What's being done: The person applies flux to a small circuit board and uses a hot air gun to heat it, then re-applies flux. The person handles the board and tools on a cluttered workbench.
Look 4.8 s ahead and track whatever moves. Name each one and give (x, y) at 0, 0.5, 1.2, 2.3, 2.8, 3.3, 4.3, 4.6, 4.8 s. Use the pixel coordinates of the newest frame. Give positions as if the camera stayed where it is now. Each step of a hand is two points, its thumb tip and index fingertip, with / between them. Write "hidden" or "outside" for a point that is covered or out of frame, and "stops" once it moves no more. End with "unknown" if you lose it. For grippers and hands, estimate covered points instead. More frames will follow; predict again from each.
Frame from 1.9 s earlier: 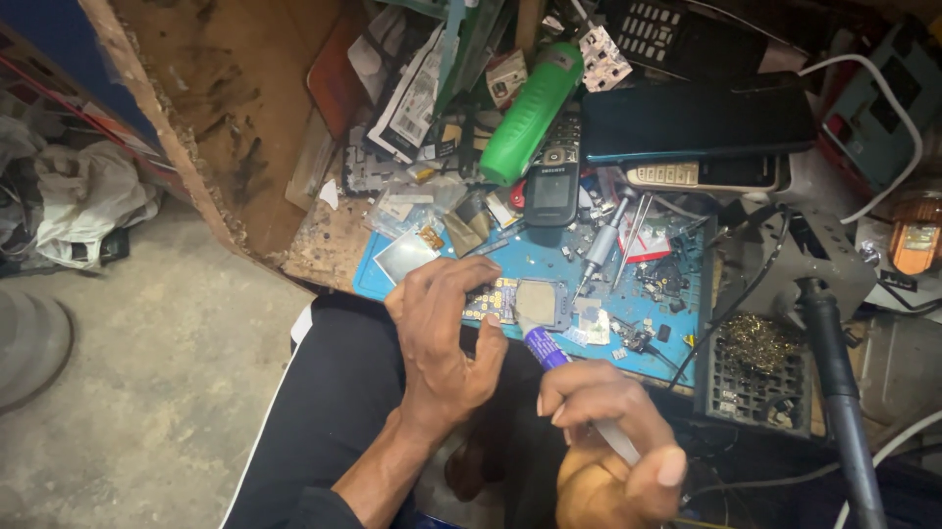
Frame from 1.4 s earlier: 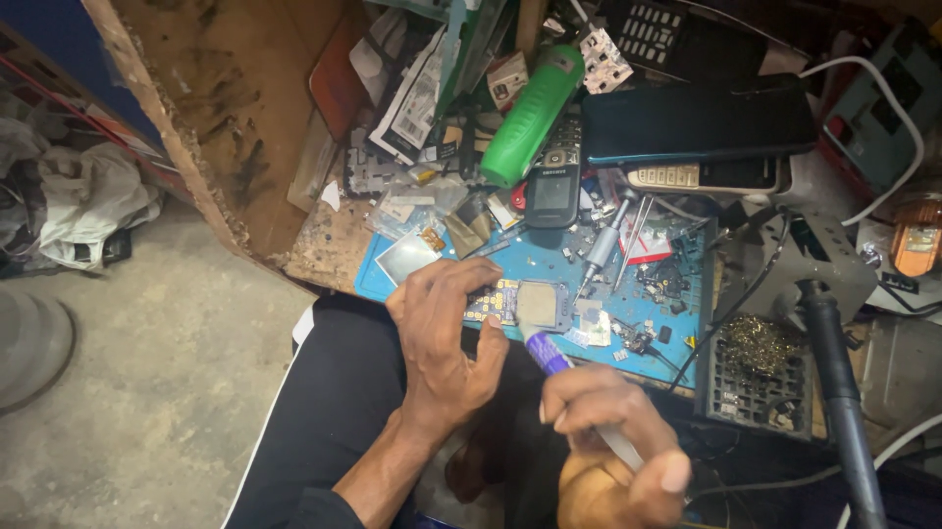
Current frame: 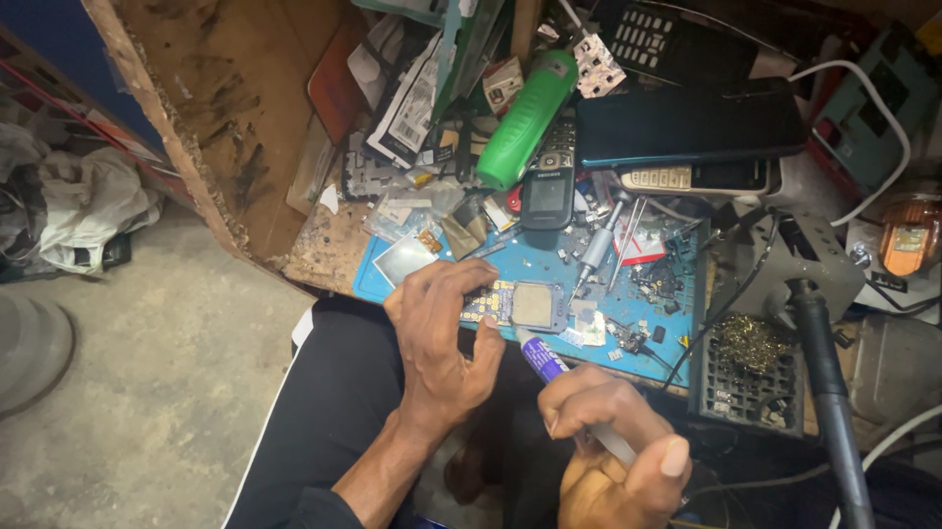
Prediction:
right hand: (692, 443)/(567, 433) (694, 474)/(567, 429) (673, 456)/(562, 420) (661, 452)/(551, 414) (674, 461)/(555, 428) (670, 458)/(550, 420) (673, 476)/(552, 439) (704, 467)/(573, 424) (710, 463)/(575, 420)

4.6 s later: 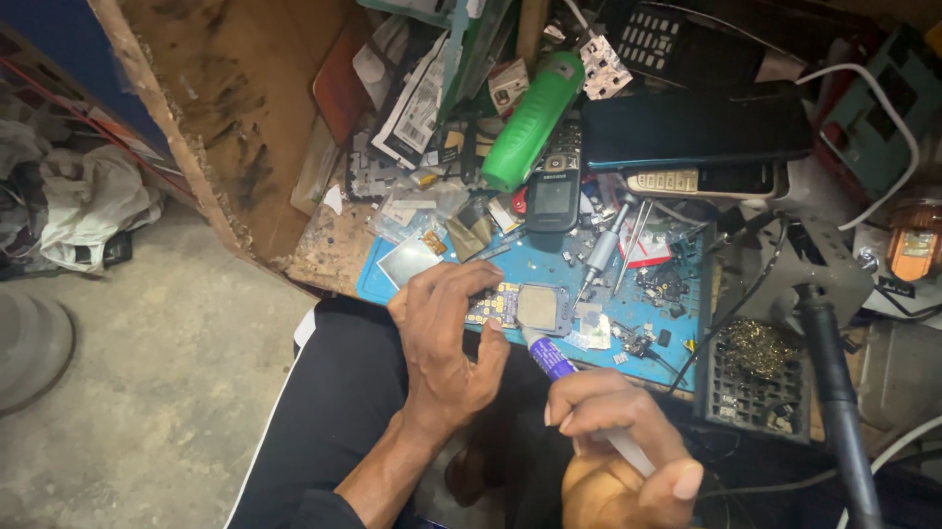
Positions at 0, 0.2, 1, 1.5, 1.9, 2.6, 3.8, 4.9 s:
flux syringe with purple label: (571, 382) (572, 381) (574, 382) (633, 351) (554, 318) (563, 295) (700, 178) (635, 243)
left hand: (496, 327)/(494, 278) (494, 326)/(493, 276) (493, 326)/(491, 277) (497, 322)/(492, 274) (498, 324)/(493, 300) (529, 358)/(515, 290) (708, 215)/(677, 191) (639, 255)/(639, 220)
right hand: (711, 474)/(577, 428) (717, 469)/(579, 424) (720, 490)/(579, 426) (718, 479)/(610, 365) (570, 424)/(534, 348) (508, 398)/(521, 345) (610, 407)/(597, 381) (576, 399)/(562, 383)

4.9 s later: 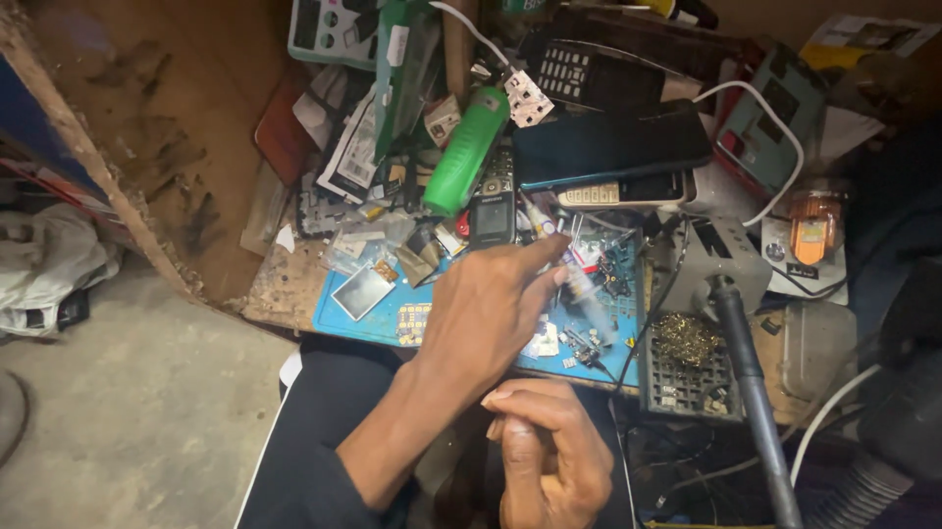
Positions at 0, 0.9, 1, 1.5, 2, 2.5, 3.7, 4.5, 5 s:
flux syringe with purple label: (564, 262) (524, 175) (519, 140) (549, 34) (530, 31) stops
keypad phone circuit board: (427, 325) (427, 325) (427, 325) (427, 325) (427, 325) (427, 325) (452, 322) stops
left hand: (564, 272)/(563, 240) (532, 203)/(529, 153) (522, 165)/(523, 112) (547, 46)/(574, 7) (514, 70)/(532, 36) (413, 279)/(411, 253) (402, 342)/(383, 312) (399, 335)/(383, 306) (394, 337)/(370, 302)
right hand: (517, 412)/(503, 399) (517, 406)/(503, 396) (516, 406)/(501, 396) (505, 404)/(488, 394) (506, 401)/(489, 394) (503, 395)/(496, 379) (505, 383)/(508, 336) stops

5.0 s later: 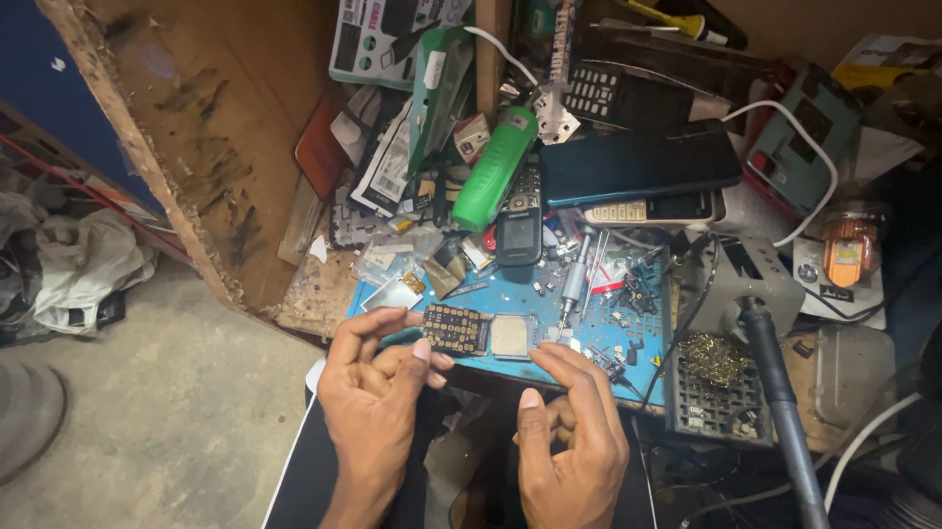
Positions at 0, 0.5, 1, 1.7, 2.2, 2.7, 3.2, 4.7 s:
small LCD screen with orange ribbon: (390, 298) (390, 298) (390, 298) (385, 305) (483, 384) (490, 392) (485, 395) (450, 378)
left hand: (423, 348)/(400, 313) (426, 352)/(411, 324) (416, 348)/(395, 322) (390, 332)/(358, 293) (449, 410)/(469, 390) (488, 433)/(474, 359) (474, 411)/(476, 371) (461, 408)/(439, 341)
right hand: (530, 396)/(537, 355) (522, 393)/(526, 380) (538, 391)/(533, 368) (535, 394)/(525, 372) (513, 406)/(509, 359) (514, 402)/(531, 358) (519, 393)/(510, 385) (495, 407)/(498, 363)

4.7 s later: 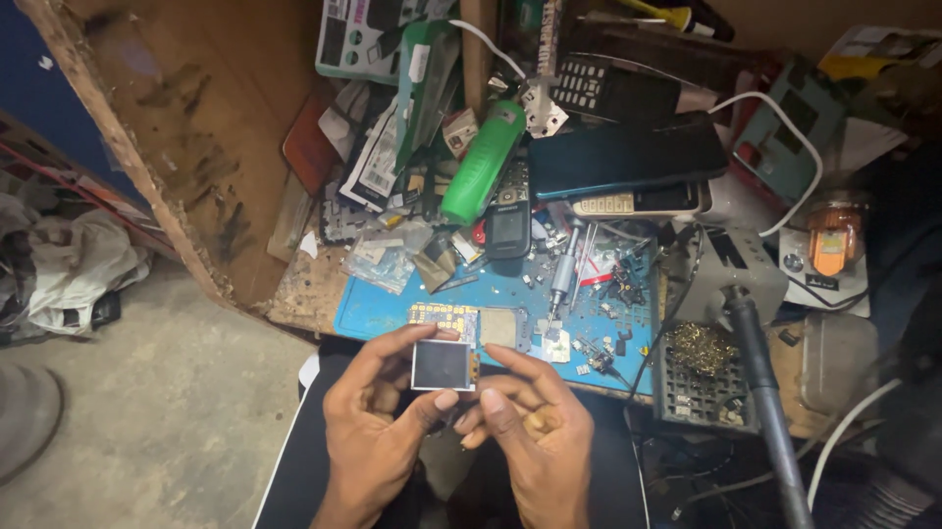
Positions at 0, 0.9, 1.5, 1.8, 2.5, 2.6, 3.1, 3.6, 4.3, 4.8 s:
small LCD screen with orange ribbon: (443, 366) (426, 335) (430, 312) (433, 313) (441, 338) (441, 337) (438, 334) (438, 335) (465, 363) (451, 361)
left hand: (454, 395)/(431, 329) (439, 361)/(407, 306) (439, 338)/(412, 277) (441, 339)/(416, 281) (449, 364)/(422, 304) (446, 363)/(420, 306) (448, 362)/(416, 308) (452, 360)/(424, 303) (474, 392)/(447, 329) (440, 365)/(429, 327)
right hand: (488, 394)/(491, 351) (502, 386)/(503, 354) (506, 383)/(498, 357) (507, 383)/(499, 359) (505, 386)/(500, 341) (505, 384)/(502, 340) (507, 385)/(504, 343) (495, 389)/(493, 346) (486, 393)/(496, 346) (494, 389)/(489, 366)

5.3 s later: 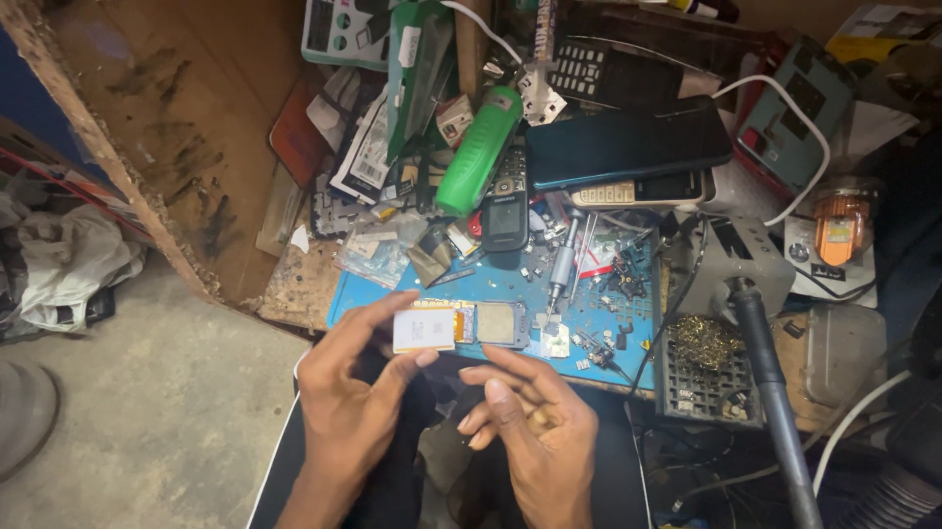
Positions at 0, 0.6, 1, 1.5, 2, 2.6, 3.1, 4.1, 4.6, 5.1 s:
small LCD screen with orange ribbon: (424, 329) (443, 350) (368, 326) (374, 319) (417, 310) (433, 315) (438, 318) (440, 318) stops
soldering iron with dark handle: (768, 388) (768, 388) (768, 388) (768, 388) (768, 388) (768, 388) (768, 388) (803, 391) (783, 392) (774, 417)
left hand: (427, 353)/(410, 296) (463, 377)/(425, 327) (376, 337)/(354, 287) (388, 340)/(347, 295) (427, 334)/(396, 280) (444, 339)/(422, 281) (450, 343)/(425, 285) (452, 344)/(431, 284) stops
right hand: (494, 384)/(489, 350) (505, 387)/(497, 348) (504, 394)/(484, 373) (444, 444)/(418, 438) (448, 452)/(411, 442) (439, 448)/(414, 435) (452, 430)/(426, 418) (724, 468)/(777, 406) (793, 449)/(831, 381) (827, 473)/(760, 414)

